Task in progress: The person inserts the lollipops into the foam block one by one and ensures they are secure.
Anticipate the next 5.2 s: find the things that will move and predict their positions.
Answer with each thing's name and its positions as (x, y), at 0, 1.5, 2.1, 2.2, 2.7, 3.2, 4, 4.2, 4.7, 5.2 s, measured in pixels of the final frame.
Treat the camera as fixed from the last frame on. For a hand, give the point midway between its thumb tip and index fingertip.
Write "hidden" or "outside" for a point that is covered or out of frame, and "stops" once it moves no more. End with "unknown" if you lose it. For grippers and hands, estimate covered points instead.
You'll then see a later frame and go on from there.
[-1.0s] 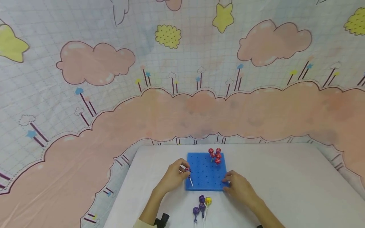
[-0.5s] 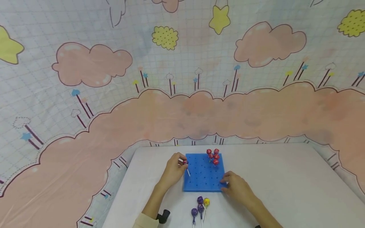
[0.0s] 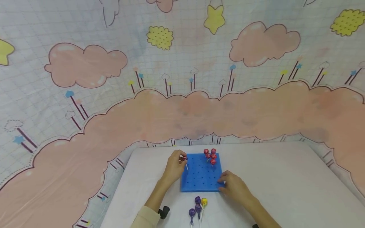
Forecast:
purple lollipop: (185, 158) (185, 151) (186, 151) (186, 150) (187, 149) stops
left hand: (183, 158) (182, 150) (183, 150) (183, 150) (184, 149) (183, 149) (192, 173) (193, 181) (196, 203) (196, 211)

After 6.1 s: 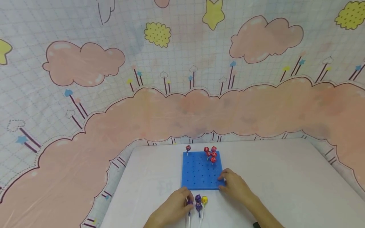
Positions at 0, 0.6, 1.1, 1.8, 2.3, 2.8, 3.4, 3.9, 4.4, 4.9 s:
purple lollipop: (189, 203) (189, 195) (187, 186) (188, 175) (187, 173) (186, 168) (184, 163) (184, 161) (184, 159) (185, 155)
left hand: (191, 204) (189, 196) (187, 186) (187, 175) (187, 172) (185, 168) (182, 162) (183, 161) (183, 158) (184, 155)

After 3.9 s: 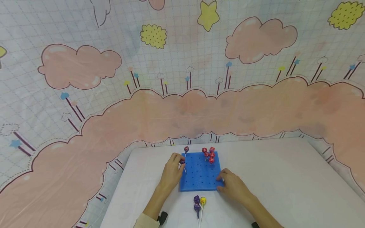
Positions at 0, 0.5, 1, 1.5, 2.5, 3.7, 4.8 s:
purple lollipop: (182, 162) (183, 160) (184, 156) (184, 154) (185, 156) stops
left hand: (181, 162) (181, 159) (182, 156) (182, 154) (183, 156) (182, 158) (196, 194)

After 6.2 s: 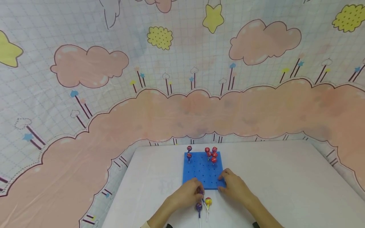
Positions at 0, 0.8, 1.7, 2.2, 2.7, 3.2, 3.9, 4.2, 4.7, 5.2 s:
purple lollipop: (200, 191) (198, 183) (197, 168) (196, 163) (194, 157) (194, 154) (192, 149) stops
left hand: (200, 195) (199, 187) (197, 170) (195, 164) (193, 157) (193, 155) (191, 150) stops

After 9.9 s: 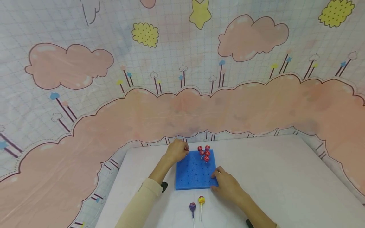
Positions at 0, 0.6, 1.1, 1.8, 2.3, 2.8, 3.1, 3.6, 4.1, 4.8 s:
purple lollipop: (193, 207) (193, 207) (193, 207) (193, 207) (194, 204) (193, 202) (193, 198) (192, 190) (191, 176) (188, 165)
left hand: (184, 150) (183, 150) (183, 170) (193, 203) (193, 207) (193, 206) (193, 201) (193, 193) (190, 178) (188, 166)

